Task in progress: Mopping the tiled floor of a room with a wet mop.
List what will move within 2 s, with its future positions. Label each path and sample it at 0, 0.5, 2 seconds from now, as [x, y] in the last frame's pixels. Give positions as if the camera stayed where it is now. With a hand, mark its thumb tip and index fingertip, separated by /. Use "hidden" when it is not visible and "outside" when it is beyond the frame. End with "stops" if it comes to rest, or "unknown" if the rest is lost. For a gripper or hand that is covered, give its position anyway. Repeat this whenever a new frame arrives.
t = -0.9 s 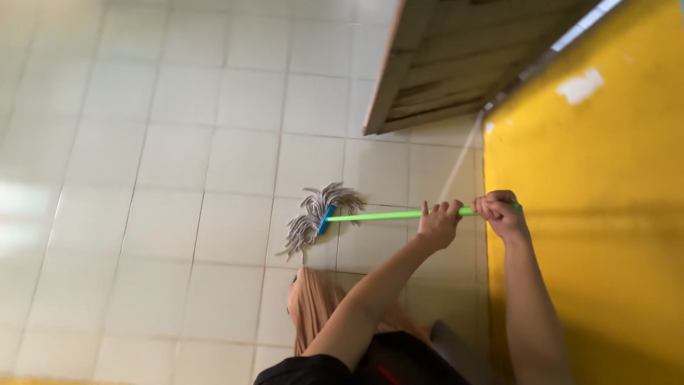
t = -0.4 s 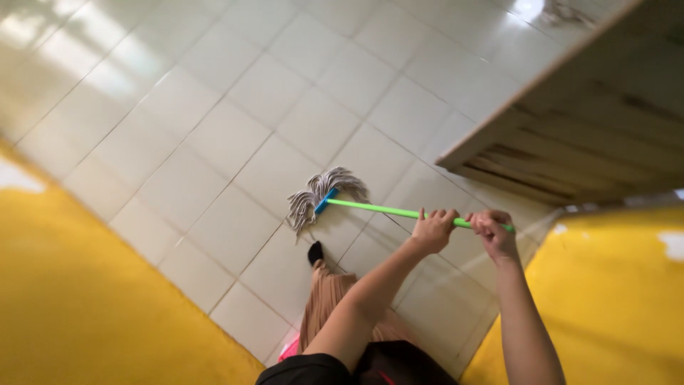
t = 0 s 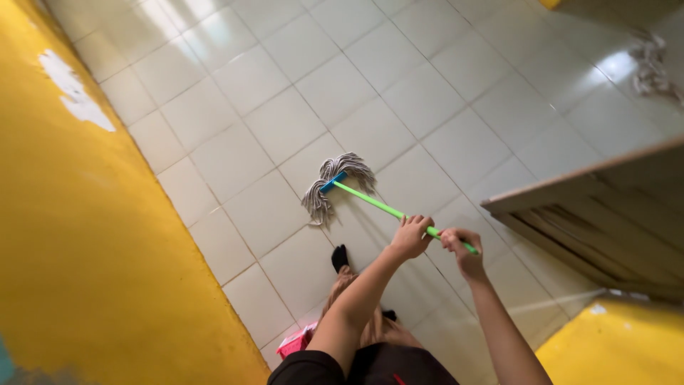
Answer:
string mop with green handle: [369, 200] [312, 164] [213, 31]
left hand: [432, 236]/[431, 226] [374, 183]/[373, 174] [257, 56]/[255, 59]
right hand: [449, 234]/[450, 247] [379, 169]/[377, 181] [236, 51]/[242, 56]

